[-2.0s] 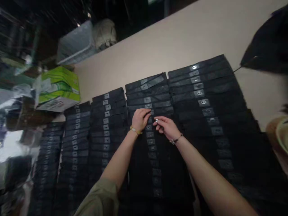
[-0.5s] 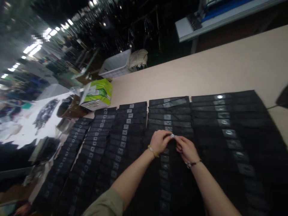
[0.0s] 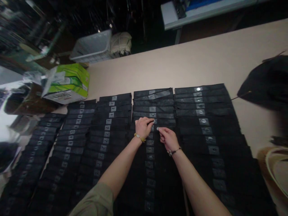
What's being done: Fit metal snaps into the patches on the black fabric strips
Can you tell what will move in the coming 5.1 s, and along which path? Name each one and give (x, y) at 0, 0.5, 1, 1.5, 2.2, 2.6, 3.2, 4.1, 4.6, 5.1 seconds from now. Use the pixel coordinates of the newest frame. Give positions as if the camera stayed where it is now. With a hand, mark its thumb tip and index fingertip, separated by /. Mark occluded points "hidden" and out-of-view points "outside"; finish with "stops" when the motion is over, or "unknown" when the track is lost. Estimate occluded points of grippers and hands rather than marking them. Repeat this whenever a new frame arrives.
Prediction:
round metal snap: (158, 128) (158, 128) (153, 115) stops
left hand: (154, 122)/(155, 120) (157, 130)/(159, 129) (153, 115)/(153, 114) (151, 115)/(155, 115) (152, 115)/(154, 112) (153, 116)/(154, 114) stops
right hand: (158, 128)/(159, 131) (156, 128)/(158, 131) (159, 130)/(159, 127) (158, 128)/(158, 128) (161, 127)/(160, 126) (160, 101)/(159, 102) (159, 102)/(158, 102) (157, 101)/(159, 101) (161, 98)/(164, 102) (155, 116)/(156, 117)

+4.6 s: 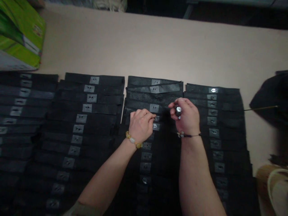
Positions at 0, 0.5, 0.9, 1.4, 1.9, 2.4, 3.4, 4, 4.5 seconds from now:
round metal snap: (157, 118) (157, 118) (155, 119) (154, 118) (154, 119) (153, 119) (150, 118) stops
round metal snap: hidden hidden hidden hidden hidden (160, 118) (157, 108) (153, 106) (154, 108)
left hand: (153, 118)/(156, 118) (154, 120)/(155, 117) (152, 118)/(156, 117) (152, 118)/(155, 118) (151, 119)/(155, 119) (151, 119)/(155, 115) (147, 116)/(149, 113) stops
right hand: (178, 95)/(177, 102) (158, 119)/(157, 119) (155, 118)/(156, 118) (153, 119)/(156, 119) (156, 119)/(157, 120) (159, 119)/(157, 115) (155, 109)/(158, 108) (153, 106)/(154, 106) (152, 107)/(155, 108)

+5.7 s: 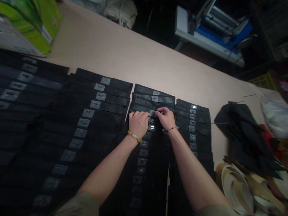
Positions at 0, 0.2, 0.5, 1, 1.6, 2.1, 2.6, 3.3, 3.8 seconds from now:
right hand: (156, 112)/(156, 112) (152, 116)/(151, 117) (154, 114)/(154, 116) (150, 113)/(152, 115) (156, 105)/(158, 109) (155, 105)/(158, 109) (157, 105)/(159, 107) (152, 120)/(153, 120) (155, 97)/(158, 98)

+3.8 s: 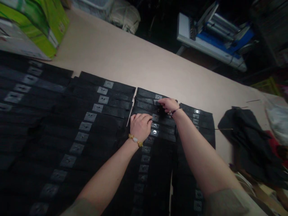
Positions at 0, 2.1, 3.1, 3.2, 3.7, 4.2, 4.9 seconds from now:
round metal snap: hidden hidden hidden hidden (166, 104) (163, 99) (163, 96)
right hand: (158, 101)/(160, 102) (162, 103)/(162, 102) (164, 106)/(163, 105) (165, 107)/(164, 103) (165, 101)/(164, 100) (163, 99)/(164, 98) (162, 97)/(163, 96)

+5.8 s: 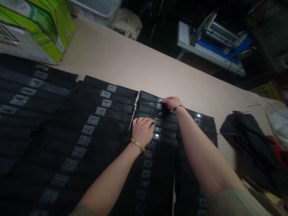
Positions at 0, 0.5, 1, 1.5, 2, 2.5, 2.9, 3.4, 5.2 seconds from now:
left hand: (154, 125)/(156, 123) (155, 124)/(155, 122) (154, 124)/(154, 122) (154, 122)/(154, 120) (175, 127)/(175, 121) (224, 197)/(216, 167) unknown
right hand: (160, 102)/(163, 101) (169, 125)/(166, 127) outside outside outside (143, 185)/(143, 184) (144, 186)/(144, 184) (148, 192)/(150, 191) (88, 204)/(97, 189)

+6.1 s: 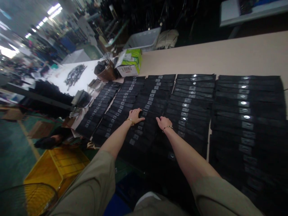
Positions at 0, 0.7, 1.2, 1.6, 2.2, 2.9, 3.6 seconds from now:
left hand: (145, 118)/(143, 111) (140, 112)/(141, 109) (131, 149)/(136, 141) (150, 165)/(153, 164) (150, 180)/(152, 176) (128, 151)/(130, 151) (130, 144)/(131, 142)
right hand: (157, 117)/(159, 121) (152, 119)/(159, 120) (151, 163)/(153, 168) (166, 169)/(166, 176) (165, 176)/(159, 181) (128, 149)/(129, 151) (133, 145)/(134, 147)

